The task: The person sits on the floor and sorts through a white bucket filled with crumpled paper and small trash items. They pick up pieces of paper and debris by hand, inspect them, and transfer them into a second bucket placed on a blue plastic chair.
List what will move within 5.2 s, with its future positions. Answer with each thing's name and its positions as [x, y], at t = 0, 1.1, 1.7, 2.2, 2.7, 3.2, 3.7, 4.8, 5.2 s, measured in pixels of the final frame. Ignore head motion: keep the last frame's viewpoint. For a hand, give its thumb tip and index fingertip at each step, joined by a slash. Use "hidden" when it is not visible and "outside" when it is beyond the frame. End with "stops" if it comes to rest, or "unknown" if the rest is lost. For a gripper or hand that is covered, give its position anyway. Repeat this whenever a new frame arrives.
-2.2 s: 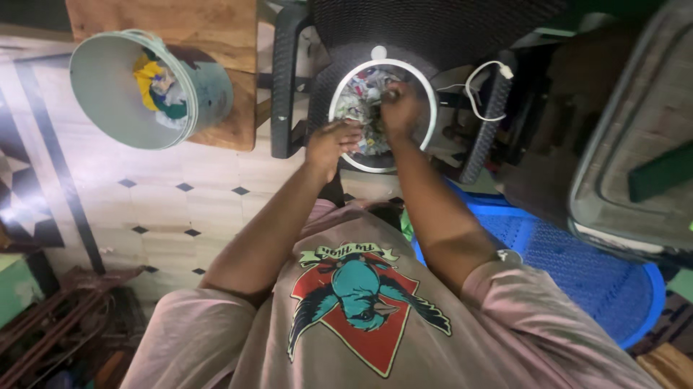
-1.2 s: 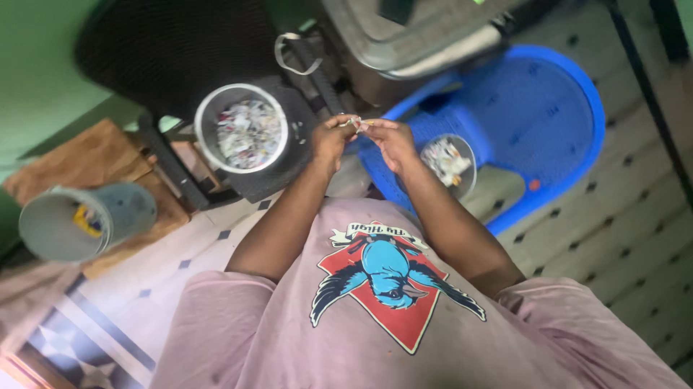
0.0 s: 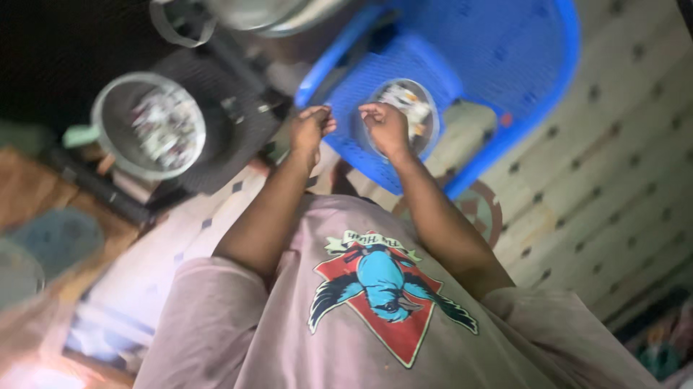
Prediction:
small white paper scrap: hidden [271, 119] [255, 127] [299, 118] [397, 140] hidden hidden hidden hidden
orange and cream paper scrap: hidden hidden hidden hidden hidden hidden hidden [250, 125] [252, 142]
left hand: [324, 110]/[328, 110] [256, 141]/[256, 134] [249, 139]/[242, 121] [293, 122]/[293, 118] [390, 128]/[395, 128] [278, 127]/[281, 124] [237, 161]/[238, 156] outside outside
right hand: [366, 116]/[362, 109] [272, 121]/[269, 114] [263, 133]/[258, 127] [300, 116]/[295, 111] [401, 139]/[401, 134] [361, 131]/[358, 130] [277, 120]/[273, 121] [260, 133]/[254, 126] [261, 138]/[259, 139]

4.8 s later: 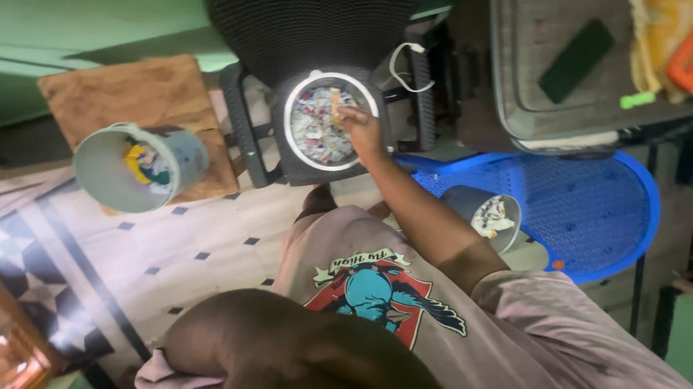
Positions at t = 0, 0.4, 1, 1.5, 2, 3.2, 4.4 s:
orange and cream paper scrap: [337, 107] [342, 122] [465, 149] [532, 180] hidden hidden hidden
left hand: [311, 368]/[358, 351] outside outside [563, 170]/[573, 158] [500, 185]/[495, 182] [292, 141]/[293, 137] [310, 146]/[299, 126]
right hand: [343, 118]/[339, 110] [353, 121]/[349, 122] [473, 164]/[476, 147] [517, 194]/[516, 184] [496, 187]/[491, 181] [331, 120]/[324, 118] [329, 121]/[330, 110]

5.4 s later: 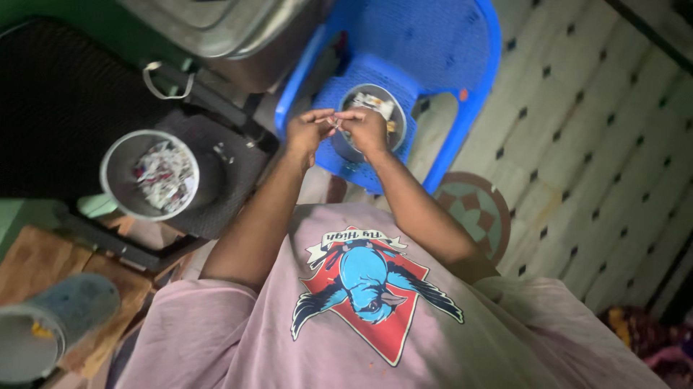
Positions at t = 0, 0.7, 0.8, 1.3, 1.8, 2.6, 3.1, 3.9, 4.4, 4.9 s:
cream patterned paper scrap: hidden hidden hidden hidden hidden [232, 167] [173, 159] [175, 141] [171, 149] [222, 130]
left hand: [330, 120]/[332, 113] [306, 129]/[309, 123] [277, 140]/[281, 133] [207, 181]/[208, 182] [101, 274]/[118, 255] outside [112, 203]/[106, 194] [168, 169]/[160, 158] [176, 169]/[160, 144] [216, 138]/[212, 126]
right hand: [340, 122]/[338, 114] [381, 129]/[384, 121] [358, 136]/[362, 122] [229, 169]/[225, 158] [237, 178]/[231, 165] [233, 174]/[226, 167] [175, 154]/[173, 145] [183, 129]/[182, 123] [182, 135]/[176, 133] [237, 123]/[238, 119]

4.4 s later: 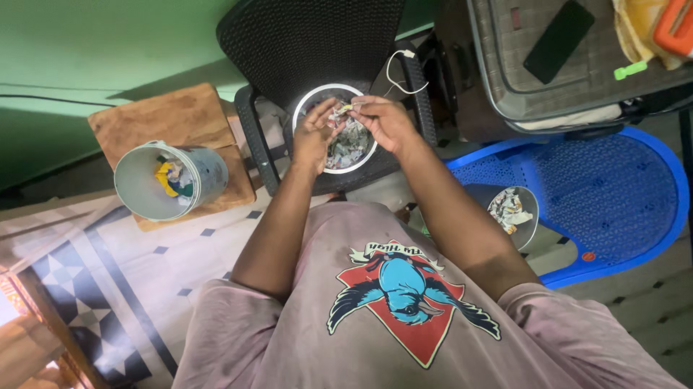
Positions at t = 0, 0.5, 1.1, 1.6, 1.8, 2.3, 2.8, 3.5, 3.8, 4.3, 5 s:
cream patterned paper scrap: [341, 111] [391, 119] [500, 166] hidden hidden hidden hidden hidden hidden hidden hidden
left hand: [333, 130]/[333, 102] [382, 123]/[385, 111] [483, 157]/[483, 151] [413, 145]/[413, 144] [373, 135]/[375, 134] [321, 143]/[326, 142] [333, 147]/[338, 149] [339, 152]/[342, 150] [339, 148]/[341, 141] [340, 150]/[338, 145] [337, 147]/[335, 136]
right hand: [361, 106]/[355, 100] [407, 120]/[409, 117] [516, 178]/[515, 173] [491, 175]/[490, 170] [455, 151]/[455, 147] [356, 134]/[359, 110] [351, 146]/[340, 138] [370, 130]/[370, 104] [361, 139]/[366, 124] [364, 131]/[364, 118] [356, 136]/[358, 120]

